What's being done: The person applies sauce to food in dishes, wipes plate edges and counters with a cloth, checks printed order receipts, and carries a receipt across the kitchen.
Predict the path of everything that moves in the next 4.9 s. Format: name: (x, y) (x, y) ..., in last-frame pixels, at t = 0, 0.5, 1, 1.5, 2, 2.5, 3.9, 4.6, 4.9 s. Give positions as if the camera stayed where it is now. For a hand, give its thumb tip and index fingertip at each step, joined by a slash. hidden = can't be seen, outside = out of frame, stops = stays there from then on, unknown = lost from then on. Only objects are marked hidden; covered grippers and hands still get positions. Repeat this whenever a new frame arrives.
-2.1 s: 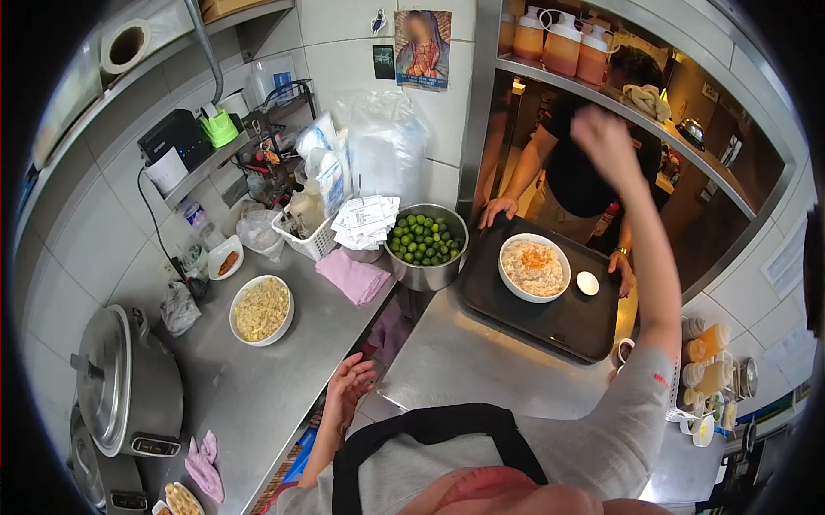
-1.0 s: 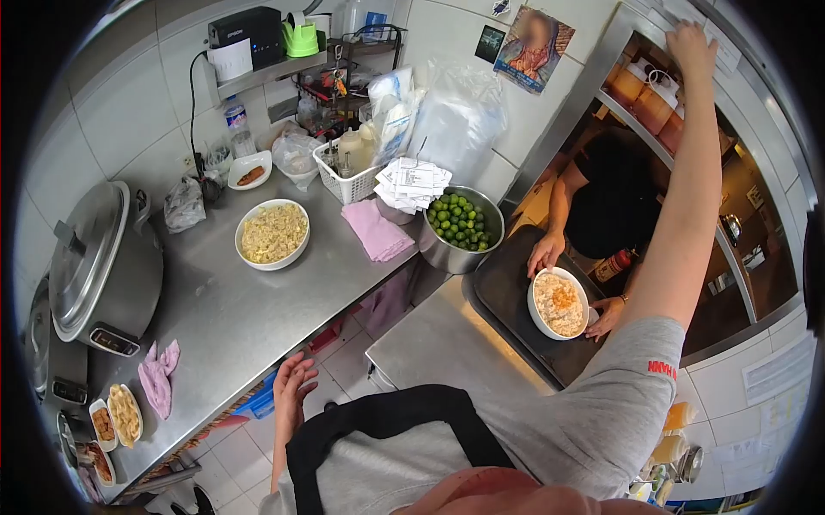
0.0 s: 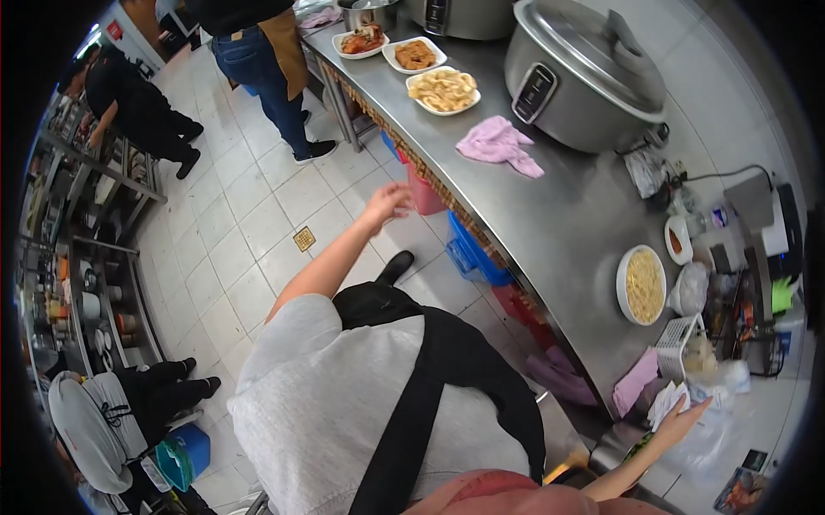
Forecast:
white square dish of pale fried pieces: (442, 90) (442, 90) (485, 122) (576, 285) (575, 308) stops
white square dish of brown fried rolls: (415, 55) (413, 55) (415, 63) (580, 201) (601, 235) stops
white square dish of roast chicken: (361, 42) (361, 42) (361, 42) (361, 42) (361, 42) (350, 40) (504, 210) (536, 228) (536, 228)
crumpled pink cloth: (499, 144) (499, 144) (499, 144) (499, 144) (491, 143) (492, 168) stops
metal tongs: hidden hidden hidden hidden hidden hidden (602, 309) (628, 323) (609, 327)
left hand: (407, 192)/(412, 187) (395, 67)/(386, 68) (386, 73)/(392, 62) (557, 197)/(564, 188) (488, 116)/(498, 119) (336, 55)/(330, 59) (456, 208)/(475, 196) (472, 190)/(457, 171) (456, 205)/(445, 188)
right hand: (689, 394)/(713, 395) (449, 126)/(466, 122) (490, 161)/(504, 155) (570, 317)/(579, 307) (608, 333)/(625, 337) outside (585, 336)/(599, 321) (630, 346)/(634, 343) (611, 349)/(618, 343)

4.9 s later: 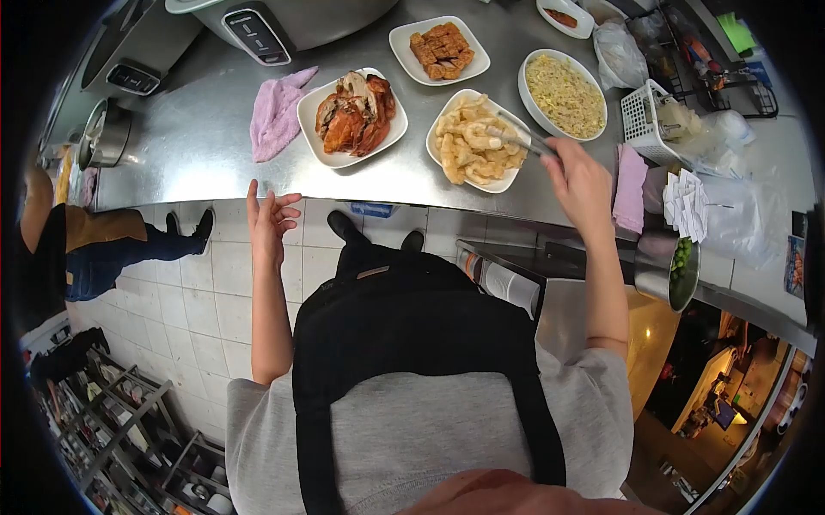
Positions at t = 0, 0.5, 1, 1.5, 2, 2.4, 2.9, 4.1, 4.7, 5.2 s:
white square dish of roast chicken: (353, 117) (353, 117) (353, 117) (353, 117) (353, 117) (353, 117) (353, 117) (353, 117) (310, 243) (274, 260)
crumpled pink cloth: (278, 112) (278, 112) (278, 112) (278, 112) (278, 112) (278, 112) hidden (362, 260) (380, 233) (289, 256)
metal tongs: (526, 139) (498, 176) (511, 153) (529, 190) (413, 109) (110, 163) (90, 137) hidden hidden hidden
left hand: (270, 191)/(258, 181) (285, 192)/(265, 177) (297, 202)/(277, 183) (304, 213)/(284, 197) (286, 250)/(266, 227) (187, 276)/(177, 260) (146, 303)/(143, 294) (322, 196)/(305, 169) (276, 284)/(263, 240) (253, 298)/(239, 257)
right hand: (549, 160)/(552, 147) (517, 196)/(516, 176) (536, 169)/(535, 157) (545, 212)/(545, 204) (432, 158)/(433, 116) (127, 177)/(117, 152) (86, 143)/(88, 125) (392, 266)/(386, 256) (386, 185)/(379, 181) (306, 208)/(313, 197)

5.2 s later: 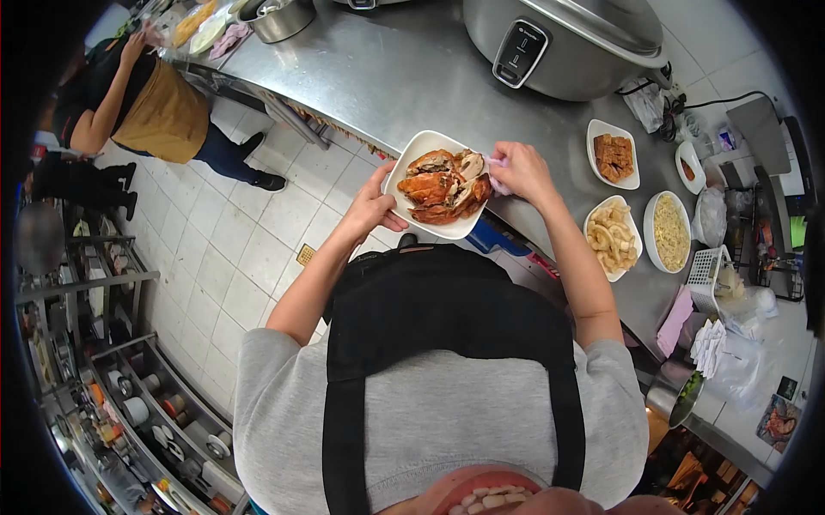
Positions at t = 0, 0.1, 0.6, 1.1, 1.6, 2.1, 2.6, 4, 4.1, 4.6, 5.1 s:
white square dish of roast chicken: (441, 184) (437, 177) (472, 147) (516, 147) (452, 137) (463, 165) (494, 187) (526, 408) stops
crumpled pink cloth: (498, 175) (507, 194) (504, 201) (492, 220) (518, 165) (517, 41) stops
squeeze bottle of dark sauce: hidden hidden hidden hidden hidden hidden hidden outside outside (476, 436) (474, 440)
left hand: (393, 203)/(397, 166) (389, 199)/(394, 162) (422, 165)/(426, 133) (464, 156)/(471, 124) (410, 163)/(405, 132) (420, 197)/(411, 162) (443, 160)/(476, 147) (583, 291)/(607, 273) (589, 289)/(612, 278) (581, 295)/(605, 291) (541, 405)/(551, 411)
right hand: (493, 163)/(499, 161) (503, 182)/(506, 179) (523, 171)/(518, 166) (538, 187)/(524, 172) (503, 177)/(512, 154) (519, 136)/(499, 134) (567, 335)/(544, 328) outside outside (482, 418)/(495, 440) (483, 426)/(497, 448)

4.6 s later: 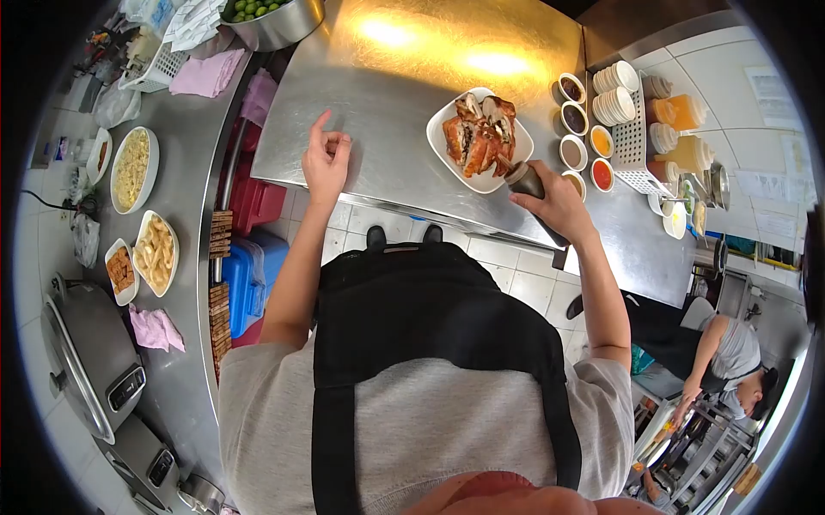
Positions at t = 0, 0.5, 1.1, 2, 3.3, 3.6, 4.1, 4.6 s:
squeeze bottle of dark sauce: (534, 193) (539, 197) (580, 279) (587, 236) (546, 123) (550, 163) (526, 164) (499, 131)
left hand: (346, 138)/(329, 114) (481, 137)/(482, 124) (568, 218)/(566, 216) (504, 32)/(512, 25) (295, 206)/(287, 182) (304, 213)/(295, 188) (304, 221)/(294, 196) unknown
right hand: (515, 196)/(531, 168) (524, 196)/(538, 166) (572, 275)/(584, 255) (576, 234)/(588, 207) (544, 143)/(559, 120) (551, 182)/(563, 155) (526, 184)/(535, 155) (502, 156)/(512, 131)

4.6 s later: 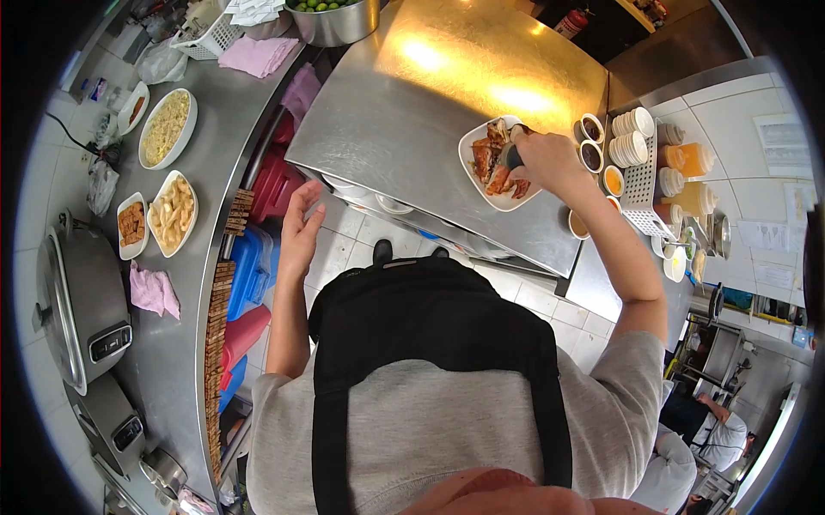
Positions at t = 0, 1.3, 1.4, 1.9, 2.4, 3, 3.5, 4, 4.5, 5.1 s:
squeeze bottle of dark sauce: (518, 154) (570, 220) (563, 211) (580, 222) (673, 209) hidden hidden hidden hidden hidden
squeeze bottle of reddish-brown sauce: (668, 214) (668, 214) (668, 214) (668, 214) (671, 216) (675, 219) (571, 192) (569, 170) (522, 162) (534, 134)
right hand: (518, 177)/(530, 156) (555, 228)/(567, 205) (554, 224)/(566, 204) (571, 218)/(580, 193) (673, 203)/(688, 208) (678, 211)/(688, 218) (566, 209)/(573, 178) (566, 187)/(579, 165) (533, 182)/(537, 157) (544, 150)/(548, 126)

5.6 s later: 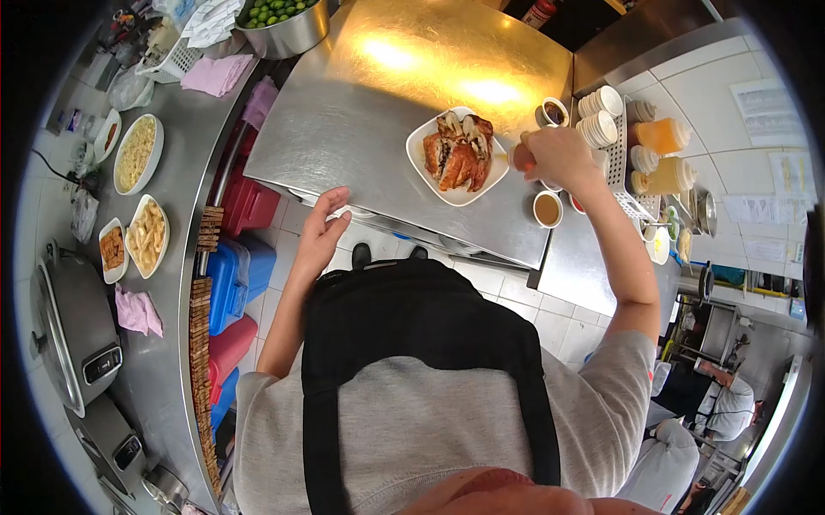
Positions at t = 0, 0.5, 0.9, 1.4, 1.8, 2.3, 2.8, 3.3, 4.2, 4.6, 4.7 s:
white square dish of pale fried pieces: (148, 236) (148, 236) (148, 236) (148, 236) (148, 236) (148, 236) (148, 236) (148, 236) (172, 220) (380, 142) (406, 143)
white square dish of brown fried rolls: (112, 250) (112, 250) (112, 250) (112, 250) (114, 253) (89, 229) (332, 95) (369, 56) (375, 51) stops
white square dish of roast chicken: (458, 154) (461, 155) (459, 156) (456, 155) (459, 155) (458, 148) (452, 118) (454, 80) stops
squeeze bottle of reddish-brown sauce: (526, 156) (618, 196) (657, 195) hidden hidden hidden hidden hidden hidden hidden hidden
left hand: (349, 215)/(346, 190) (439, 191)/(413, 168) (388, 191)/(359, 170) (128, 279)/(132, 279) (125, 267)/(120, 272) (96, 270)/(86, 255) (301, 119)/(303, 92) (320, 59)/(316, 61) (160, 254)/(164, 243) (333, 153)/(346, 138) (362, 152)/(373, 135)
right hand: (535, 180)/(538, 159) (622, 190)/(633, 177) (645, 190)/(671, 198) (468, 199)/(475, 182) (460, 196)/(470, 191) (462, 188)/(473, 180) (471, 156)/(481, 151) (484, 119)/(480, 119) (233, 212)/(228, 197) (415, 177)/(431, 153) (429, 178)/(448, 158)

